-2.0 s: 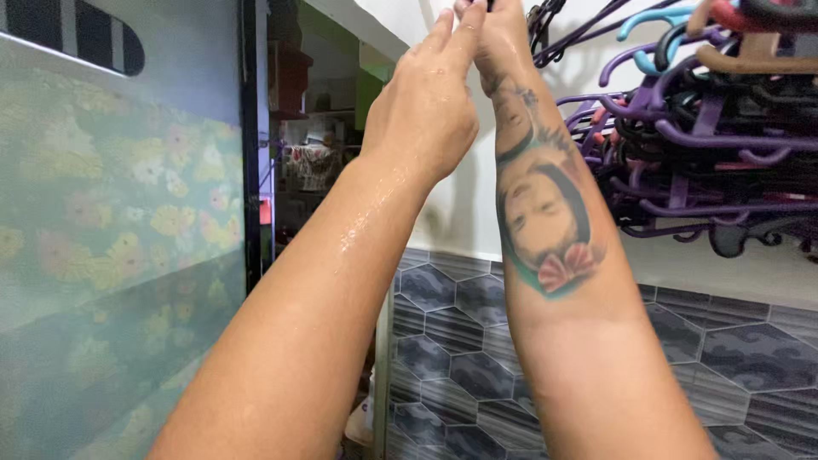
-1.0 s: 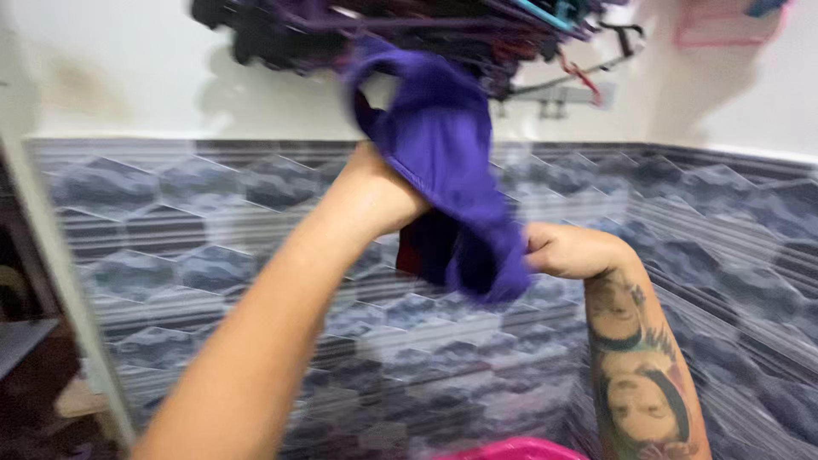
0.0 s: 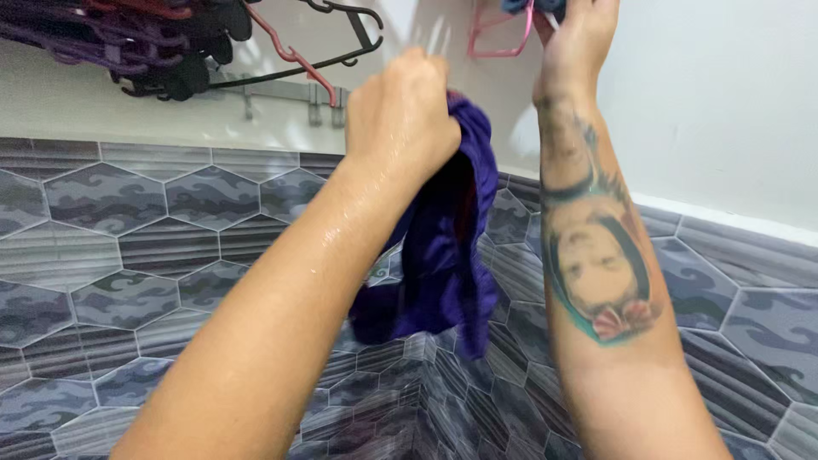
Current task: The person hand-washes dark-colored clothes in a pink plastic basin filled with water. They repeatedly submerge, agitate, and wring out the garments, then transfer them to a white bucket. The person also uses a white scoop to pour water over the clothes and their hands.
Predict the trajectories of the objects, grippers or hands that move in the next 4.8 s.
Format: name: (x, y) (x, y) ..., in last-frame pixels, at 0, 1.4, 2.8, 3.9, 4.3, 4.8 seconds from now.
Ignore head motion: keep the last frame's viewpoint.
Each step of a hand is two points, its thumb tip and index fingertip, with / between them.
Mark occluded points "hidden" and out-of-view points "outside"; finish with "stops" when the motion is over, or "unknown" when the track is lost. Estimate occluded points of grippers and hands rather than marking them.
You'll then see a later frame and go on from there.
purple garment with red print: (437, 236) outside hidden outside outside outside
light blue shorts: (537, 8) outside outside outside outside outside
left hand: (433, 105)/(434, 93) outside outside outside outside outside

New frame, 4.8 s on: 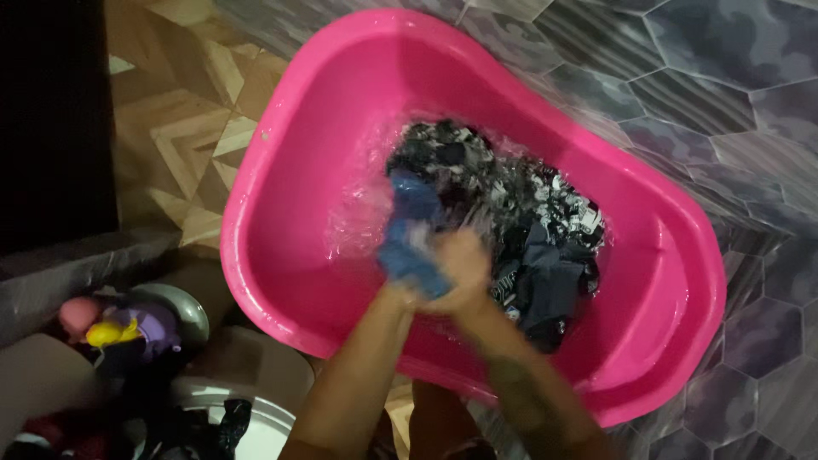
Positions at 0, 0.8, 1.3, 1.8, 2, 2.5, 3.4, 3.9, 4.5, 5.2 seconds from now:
light blue shorts: (413, 236) (429, 212) (623, 309) outside outside (624, 274) outside outside outside outside
left hand: (433, 201)/(452, 207) (396, 225)/(396, 211) (684, 398)/(684, 324) (716, 411)/(670, 175) outside (516, 204)/(576, 200) outside outside outside outside
right hand: (401, 265)/(420, 247) (467, 254)/(482, 231) (505, 259)/(554, 207) outside unknown

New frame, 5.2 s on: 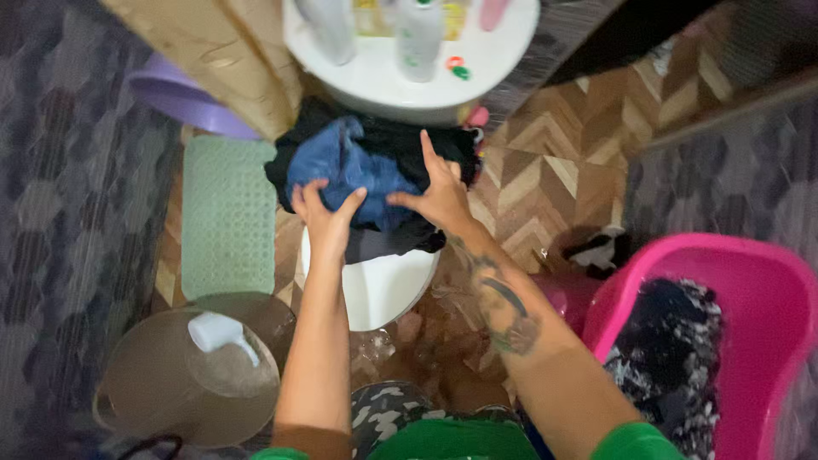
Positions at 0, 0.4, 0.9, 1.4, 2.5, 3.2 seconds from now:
light blue shorts: (348, 176) (339, 254) (320, 252) (318, 263) hidden hidden
pile of black clothes: (383, 172) (383, 172) (373, 177) (367, 178) (421, 174) (421, 174)
black-and-white patterned dark clothes: (667, 364) (667, 364) (667, 364) (667, 364) (663, 371) (668, 383)
left hand: (362, 192)/(322, 176) (365, 232)/(316, 235) (370, 214)/(310, 250) (368, 247)/(312, 255) (669, 328)/(697, 323) (681, 347)/(679, 334)
right hand: (394, 204)/(430, 134) (377, 263)/(362, 202) (349, 196)/(353, 168) (343, 210)/(350, 171) (721, 368)/(760, 385) (709, 386)/(711, 383)

